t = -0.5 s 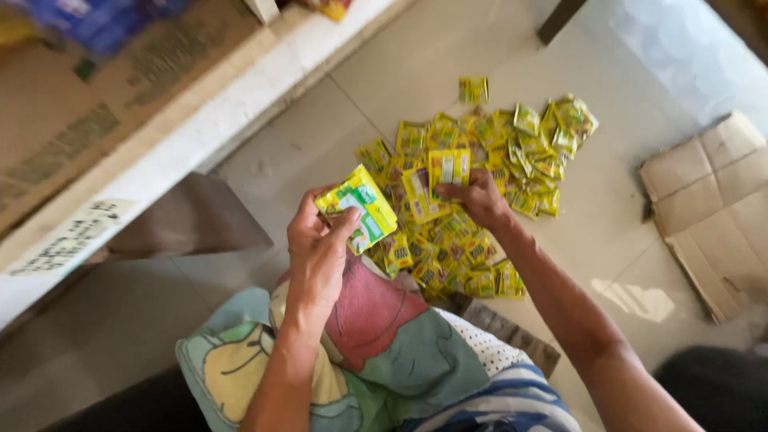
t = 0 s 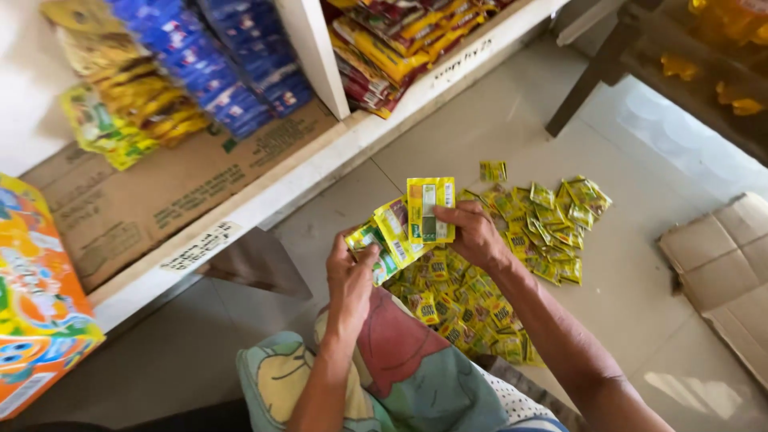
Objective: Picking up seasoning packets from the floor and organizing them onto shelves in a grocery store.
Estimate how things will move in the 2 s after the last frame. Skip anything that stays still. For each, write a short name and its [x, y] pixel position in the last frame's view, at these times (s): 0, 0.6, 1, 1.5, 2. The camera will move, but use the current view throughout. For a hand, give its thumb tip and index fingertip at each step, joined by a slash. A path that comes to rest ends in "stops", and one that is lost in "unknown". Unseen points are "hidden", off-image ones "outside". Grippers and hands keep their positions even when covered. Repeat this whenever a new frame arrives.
bunch of yellow-green seasoning packets: [373, 250] [350, 242] [320, 239] [161, 241] [109, 244]
bunch of yellow-green seasoning packets: [422, 215] [395, 213] [377, 224] [311, 251] [266, 270]
left hand: [377, 246]/[369, 230] [350, 240]/[340, 231] [315, 246]/[307, 235] [187, 272]/[160, 256] [136, 278]/[115, 257]
right hand: [438, 220]/[427, 220] [407, 215]/[400, 178] [389, 219]/[378, 203] [324, 247]/[311, 233] [277, 267]/[262, 249]

